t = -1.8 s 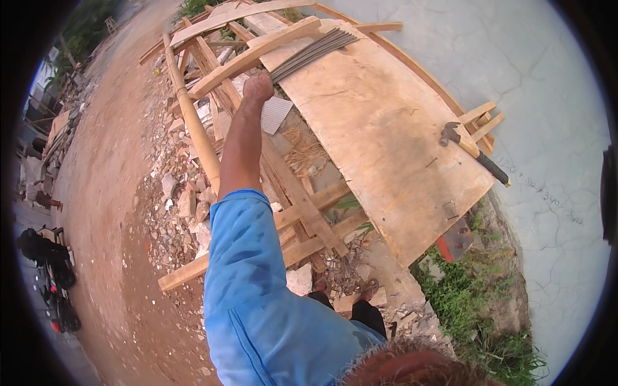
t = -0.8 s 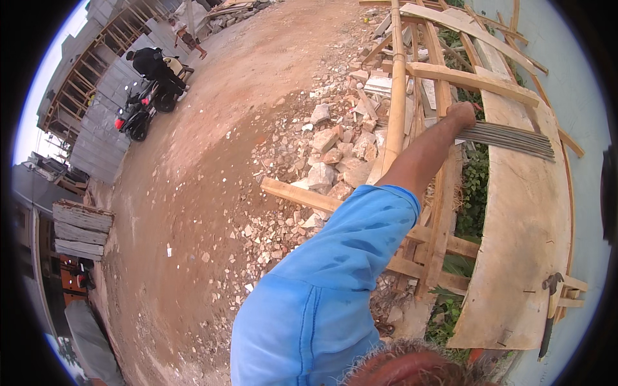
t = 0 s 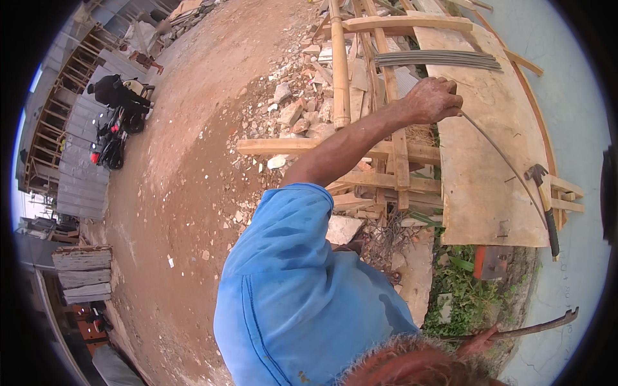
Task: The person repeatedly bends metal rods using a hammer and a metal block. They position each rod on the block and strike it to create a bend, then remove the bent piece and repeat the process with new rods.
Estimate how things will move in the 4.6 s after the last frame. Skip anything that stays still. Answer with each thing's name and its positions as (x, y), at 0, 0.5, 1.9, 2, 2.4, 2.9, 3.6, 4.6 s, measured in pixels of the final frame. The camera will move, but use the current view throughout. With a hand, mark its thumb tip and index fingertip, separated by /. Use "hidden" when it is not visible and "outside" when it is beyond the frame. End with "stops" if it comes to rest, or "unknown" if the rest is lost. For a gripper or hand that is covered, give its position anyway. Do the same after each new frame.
thin steel rod: (494, 147) (503, 252) (486, 268) (485, 274) (476, 287) (477, 284) (477, 286) (484, 275)
rusty notched rebar bending bar: (507, 334) (509, 322) (488, 323) (487, 325) (485, 339) (505, 319) (502, 323) (429, 355)
left hand: (457, 112)/(453, 105) (506, 212)/(511, 204) (492, 240)/(504, 202) (492, 239)/(504, 202) (493, 239)/(506, 201) (493, 235)/(506, 203) (498, 232)/(506, 203) (425, 277)/(418, 286)
right hand: (500, 321)/(486, 328) (486, 329)/(484, 324) (453, 333)/(451, 333) (455, 335)/(454, 335) (478, 358)/(482, 361) (509, 334)/(513, 334) (506, 352)/(508, 357) (397, 369)/(391, 381)

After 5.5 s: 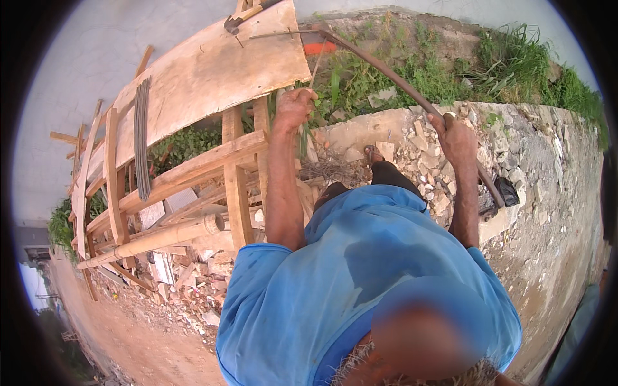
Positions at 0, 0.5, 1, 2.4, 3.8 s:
thin steel rod: (324, 41) (330, 29) outside (305, 40) (309, 43)
rusty notched rebar bending bar: (423, 101) (392, 48) (345, 6) (321, 28) (383, 27)
left hand: (311, 90)/(316, 100) (340, 102)/(339, 111) (375, 64)/(367, 63) (284, 69)/(277, 64) (282, 58)/(277, 54)
right hand: (432, 116)/(444, 124) (423, 98)/(428, 104) (349, 35)/(349, 35) (329, 40)/(335, 43) (406, 17)/(406, 13)

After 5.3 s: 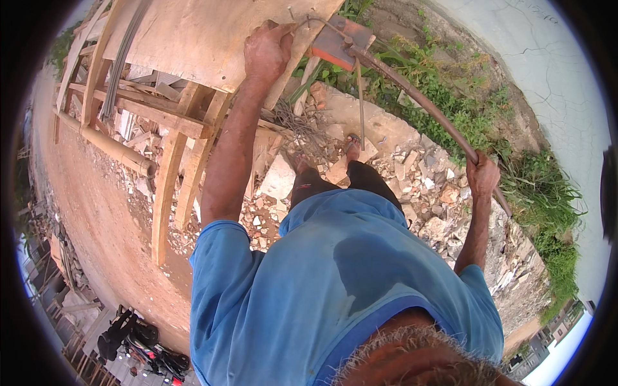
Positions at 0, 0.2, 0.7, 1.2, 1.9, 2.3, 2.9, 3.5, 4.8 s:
thin steel rod: (342, 35) (346, 35) (356, 34) (351, 36) (352, 37) (350, 38) (349, 34) outside (332, 46)
rusty notched rebar bending bar: (439, 116) (439, 133) (419, 162) (418, 172) (397, 181) (388, 186) (411, 107) (397, 61) (400, 26)
left hand: (289, 35)/(291, 27) (291, 34)/(295, 25) (299, 33)/(305, 24) (333, 76)/(332, 53) (320, 99)/(317, 84) (318, 96)/(310, 84) (299, 45)/(296, 30) (306, 35)/(310, 34) (374, 6)/(367, 6)
right hand: (471, 152)/(476, 149) (459, 175)/(465, 176) (422, 194)/(433, 206) (412, 196)/(419, 213) (387, 206)/(391, 227) (375, 209)/(382, 230) (377, 142)/(376, 147) (374, 55)/(375, 53) (392, 30)/(389, 32)

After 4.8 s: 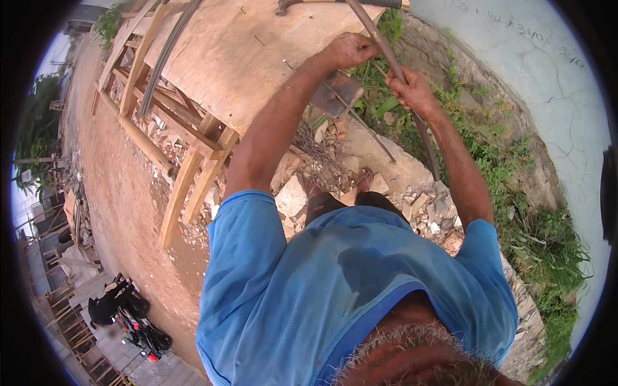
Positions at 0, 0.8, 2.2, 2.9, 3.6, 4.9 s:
thin steel rod: (333, 92) (344, 96) (348, 88) (357, 86) (361, 85) (375, 76)
rusty notched rebar bending bar: (400, 75) (451, 117) (452, 104) (434, 164) (433, 168) (376, 214)
left hand: (378, 53)/(374, 51) (395, 64)/(378, 64) (401, 64)/(388, 59) (401, 58)/(392, 51) (398, 54)/(386, 49) (413, 50)/(402, 43)
right hand: (389, 80)/(389, 81) (475, 141)/(482, 140) (481, 111)/(488, 109) (449, 200)/(454, 200) (447, 201)/(453, 201) (362, 237)/(370, 257)

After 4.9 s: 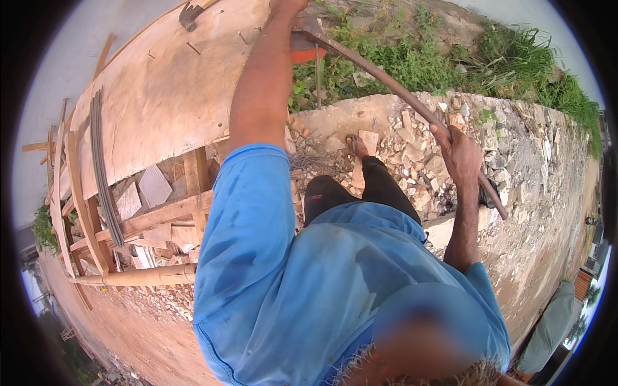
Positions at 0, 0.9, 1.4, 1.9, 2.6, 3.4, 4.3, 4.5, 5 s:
thin steel rod: (301, 32) (292, 45) (283, 39) (289, 26) (277, 50) (294, 57) (292, 55) (290, 56) (287, 51)
rusty notched rebar bending bar: (417, 104) (415, 22) outside outside (302, 47) (332, 14) outside (362, 5) (382, 16)
left hand: outside outside/(305, 3) outside outside (306, 5)/(290, 9) (310, 6)/(299, 11) stops
right hand: (431, 127)/(449, 144) (442, 68)/(450, 74) outside outside (332, 41)/(324, 38) (373, 24)/(370, 21) outside outside (396, 7)/(400, 7)

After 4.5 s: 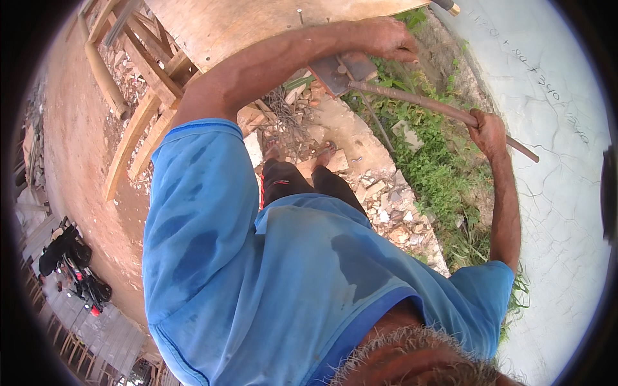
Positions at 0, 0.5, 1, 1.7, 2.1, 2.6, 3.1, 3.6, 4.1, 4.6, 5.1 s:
thin steel rod: (341, 63) (345, 58) (364, 57) (374, 61) (378, 62) (387, 66) (387, 66) (386, 64) (386, 64) (379, 62) (356, 55)
rusty notched rebar bending bar: (448, 110) (444, 136) (396, 182) (411, 196) (397, 199) (386, 194) (380, 195) (377, 195) (347, 198) (344, 194) (400, 209)
left hand: (414, 63)/(403, 53) (412, 59)/(405, 53) (425, 59)/(423, 51) (428, 60)/(429, 53) (431, 57)/(436, 51) (437, 56)/(442, 49) (436, 58)/(439, 51) (434, 57)/(432, 51) (438, 55)/(438, 48) (428, 51)/(429, 47) (426, 54)/(425, 50)
right hand: (468, 118)/(473, 117) (459, 148)/(463, 152) (400, 207)/(405, 214) (403, 214)/(415, 222) (385, 215)/(399, 224) (375, 210)/(382, 221) (369, 211)/(377, 219) (366, 212)/(367, 226) (335, 209)/(336, 224) (328, 206)/(329, 223) (378, 212)/(368, 221)

